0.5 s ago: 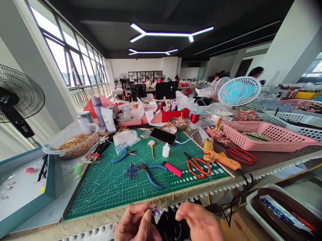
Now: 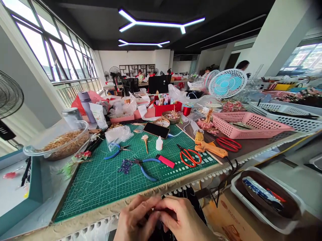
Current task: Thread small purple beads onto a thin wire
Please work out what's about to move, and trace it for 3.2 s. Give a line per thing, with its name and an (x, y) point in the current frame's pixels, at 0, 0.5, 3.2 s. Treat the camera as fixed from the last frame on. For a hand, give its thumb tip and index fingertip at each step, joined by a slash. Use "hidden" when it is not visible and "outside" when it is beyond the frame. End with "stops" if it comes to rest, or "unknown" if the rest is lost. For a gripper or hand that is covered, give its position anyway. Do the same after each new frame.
left hand: (156, 211)/(159, 197) (162, 212)/(154, 208) (162, 207)/(155, 207)
right hand: (160, 211)/(155, 218) (158, 205)/(154, 209) (160, 202)/(162, 209)

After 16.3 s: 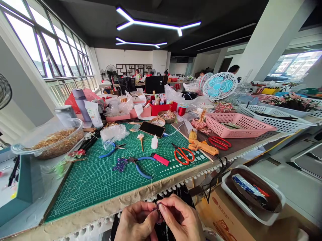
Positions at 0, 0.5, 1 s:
thin wire with purple beads: (157, 207) (157, 208) (165, 219)
left hand: (162, 208)/(160, 213) (159, 206)/(160, 214) (168, 221)/(165, 224)
right hand: (160, 205)/(158, 211) (161, 202)/(158, 211) (156, 186)/(161, 195)

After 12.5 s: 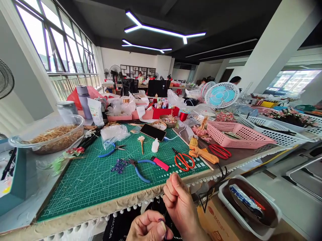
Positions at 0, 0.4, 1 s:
thin wire with purple beads: (163, 221) (157, 206) (156, 209)
right hand: (173, 173)/(176, 185) (160, 213)/(155, 205) (158, 209)/(149, 207)

